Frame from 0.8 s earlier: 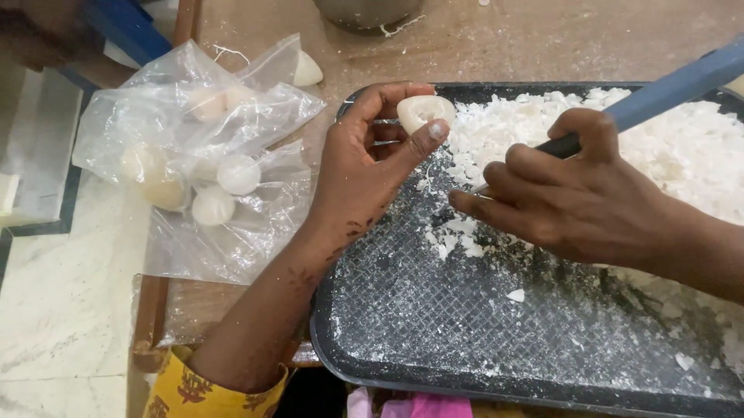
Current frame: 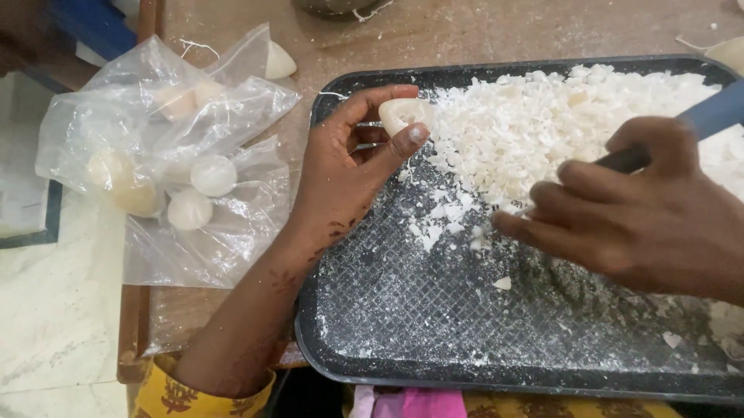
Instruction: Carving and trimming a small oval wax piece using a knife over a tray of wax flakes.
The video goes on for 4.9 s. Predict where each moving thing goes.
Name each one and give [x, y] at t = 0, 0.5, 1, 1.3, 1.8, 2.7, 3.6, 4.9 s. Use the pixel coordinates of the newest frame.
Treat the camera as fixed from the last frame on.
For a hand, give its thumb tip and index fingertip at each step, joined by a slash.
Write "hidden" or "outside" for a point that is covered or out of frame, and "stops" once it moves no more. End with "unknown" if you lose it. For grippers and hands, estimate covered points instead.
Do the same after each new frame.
small oval white wax piece: [405, 117] [428, 133] [450, 148] [450, 160] [468, 164] [463, 159] [451, 172] [471, 156]
knife with blue handle: [637, 153] [624, 102] [611, 149] [605, 155] [588, 183] [611, 170] [616, 154] [636, 119]
left hand: [423, 135]/[417, 99] [428, 137]/[429, 108] [458, 163]/[452, 125] [460, 187]/[460, 134] [478, 199]/[484, 141] [476, 185]/[475, 134] [462, 174]/[466, 165] [453, 142]/[472, 149]
right hand: [571, 213]/[514, 206] [549, 140]/[514, 116] [561, 173]/[502, 150] [547, 186]/[496, 154] [525, 195]/[492, 194] [509, 196]/[492, 190] [540, 187]/[507, 159] [538, 154]/[509, 144]

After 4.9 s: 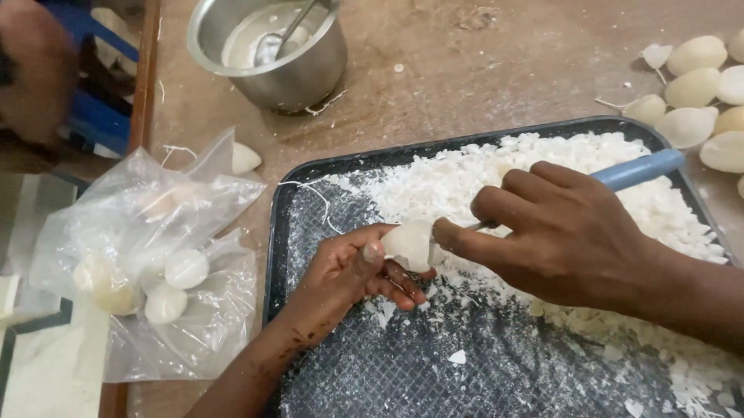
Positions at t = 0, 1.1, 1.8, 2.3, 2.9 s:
small oval white wax piece: [408, 245] [408, 259] [384, 244] [396, 256] [411, 253]
knife with blue handle: [552, 202] [540, 240] [535, 241] [532, 256] [528, 248]
left hand: [381, 242]/[415, 232] [413, 274]/[432, 251] [381, 250]/[402, 222] [412, 286]/[413, 226] [429, 300]/[420, 221]
right hand: [473, 236]/[442, 230] [455, 285]/[444, 264] [497, 276]/[489, 249] [482, 281]/[487, 265] [466, 283]/[481, 271]

